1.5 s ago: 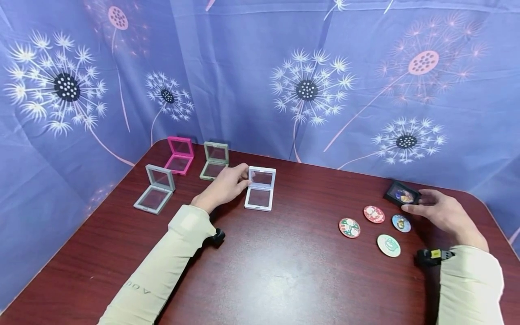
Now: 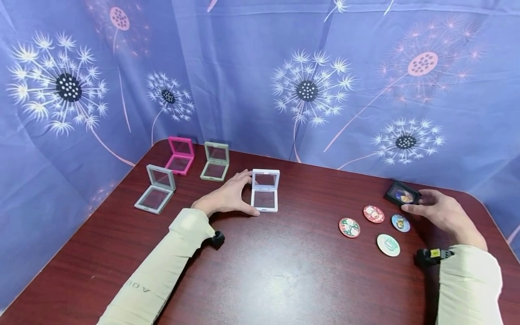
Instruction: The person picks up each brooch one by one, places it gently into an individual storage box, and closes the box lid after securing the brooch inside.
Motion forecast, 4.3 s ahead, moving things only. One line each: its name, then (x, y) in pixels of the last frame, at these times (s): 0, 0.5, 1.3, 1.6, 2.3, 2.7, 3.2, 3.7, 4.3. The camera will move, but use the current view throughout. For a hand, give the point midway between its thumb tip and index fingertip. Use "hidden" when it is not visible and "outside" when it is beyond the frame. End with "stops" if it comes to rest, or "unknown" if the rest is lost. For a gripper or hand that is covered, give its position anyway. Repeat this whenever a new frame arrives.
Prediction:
right hand: (418, 199) (418, 199) (419, 199) (421, 199) (389, 205) (380, 208) (376, 212) stops

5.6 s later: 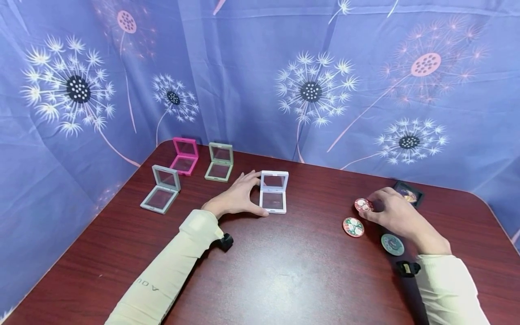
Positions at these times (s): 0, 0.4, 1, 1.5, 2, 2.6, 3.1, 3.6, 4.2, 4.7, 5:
red round brooch: (364, 206) (354, 204) (338, 201) (322, 197) (307, 196) (299, 195) (291, 196) (287, 198) (284, 201) stops
right hand: (367, 206) (357, 206) (341, 204) (325, 200) (312, 199) (303, 199) (295, 198) (293, 201) (289, 202) stops

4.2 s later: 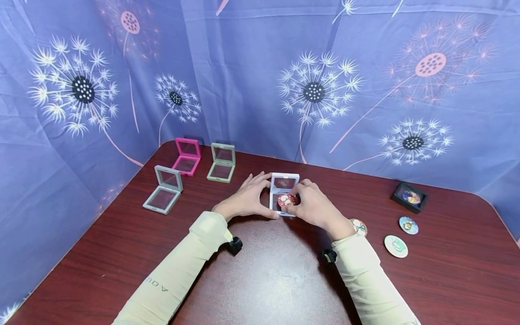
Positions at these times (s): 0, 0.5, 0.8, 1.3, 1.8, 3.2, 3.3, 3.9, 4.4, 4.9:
right hand: (291, 203) (290, 203) (289, 203) (289, 204) (287, 203) (300, 185) (301, 181) (300, 182) (300, 188) (297, 197)

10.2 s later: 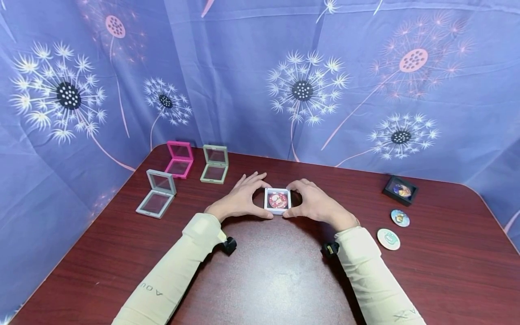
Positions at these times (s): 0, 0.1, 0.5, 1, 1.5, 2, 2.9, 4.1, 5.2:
white storage box: (277, 200) (278, 200) (279, 200) (283, 199) (287, 197) (290, 197) (298, 195) (311, 193) (323, 192)
red round brooch: (278, 200) (278, 200) (280, 199) (284, 198) (287, 197) (291, 196) (299, 195) (312, 193) (324, 191)
left hand: (275, 203) (275, 203) (273, 201) (271, 192) (263, 178) (253, 170) (231, 161) (204, 158) (209, 155)
right hand: (289, 203) (289, 203) (290, 203) (295, 201) (298, 200) (301, 200) (309, 199) (322, 197) (334, 194)

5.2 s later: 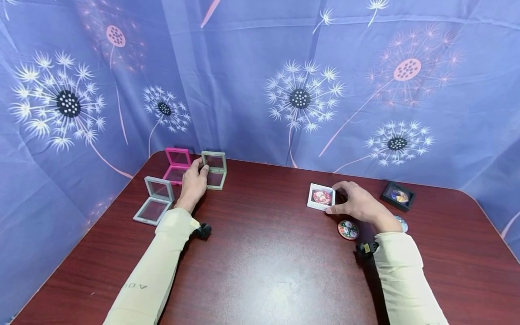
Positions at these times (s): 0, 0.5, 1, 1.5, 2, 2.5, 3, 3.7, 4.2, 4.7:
white storage box: (321, 198) (324, 197) (328, 197) (333, 195) (339, 194) (342, 194) (346, 192) (349, 191) stops
red round brooch: (322, 197) (324, 196) (328, 196) (334, 195) (340, 194) (342, 193) (347, 192) (349, 191) stops
olive green storage box: (214, 171) (215, 172) (217, 173) (218, 174) (221, 174) (223, 176) (227, 176) (237, 179) (240, 180) (242, 181)
left hand: (207, 161) (208, 163) (210, 164) (212, 165) (215, 166) (217, 166) (220, 168) (230, 171) (233, 170) (236, 171)

